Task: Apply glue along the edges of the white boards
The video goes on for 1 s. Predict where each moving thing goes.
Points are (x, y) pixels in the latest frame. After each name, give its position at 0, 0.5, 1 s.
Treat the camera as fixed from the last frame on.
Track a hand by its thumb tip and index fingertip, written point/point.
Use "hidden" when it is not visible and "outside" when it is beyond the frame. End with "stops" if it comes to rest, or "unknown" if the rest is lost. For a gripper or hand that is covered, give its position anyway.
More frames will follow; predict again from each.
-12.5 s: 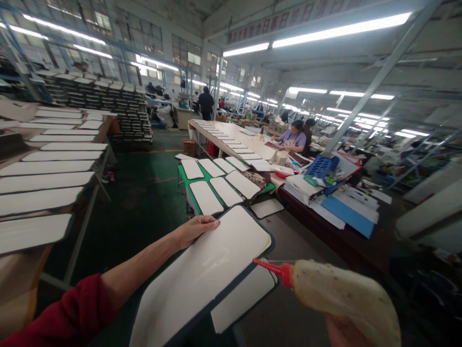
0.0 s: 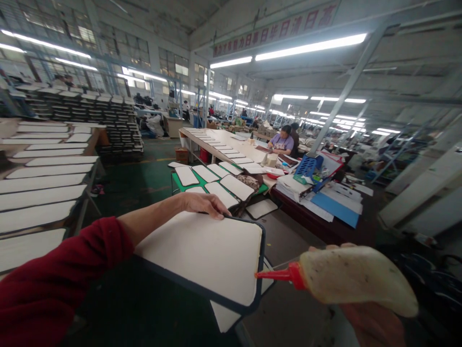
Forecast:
white board with dark edging: (201, 253) (199, 252) (194, 241)
left hand: (226, 222)/(232, 224) (223, 220)/(229, 223) (220, 215)/(224, 216)

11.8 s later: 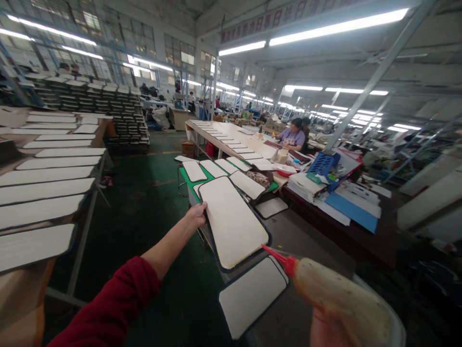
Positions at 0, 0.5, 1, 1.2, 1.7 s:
glue squeeze bottle with red nozzle: (339, 297) (325, 288) (332, 289) (336, 290) (328, 287)
right hand: (331, 304)/(348, 287) (315, 295)/(344, 291) unknown

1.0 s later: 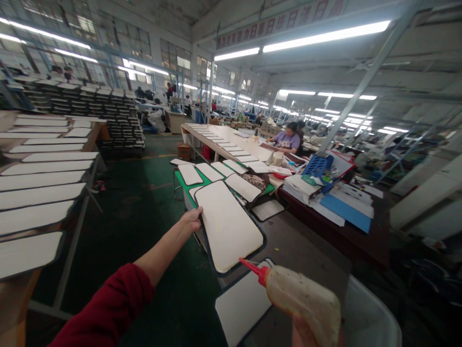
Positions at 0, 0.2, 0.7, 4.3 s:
white board with dark edging: (227, 225) (227, 226) (227, 229) (235, 258)
glue squeeze bottle with red nozzle: (327, 293) (330, 294) (323, 291) (306, 267)
left hand: (203, 208)/(205, 204) (203, 208)/(205, 204) (205, 207)/(207, 205) (217, 274)/(215, 272)

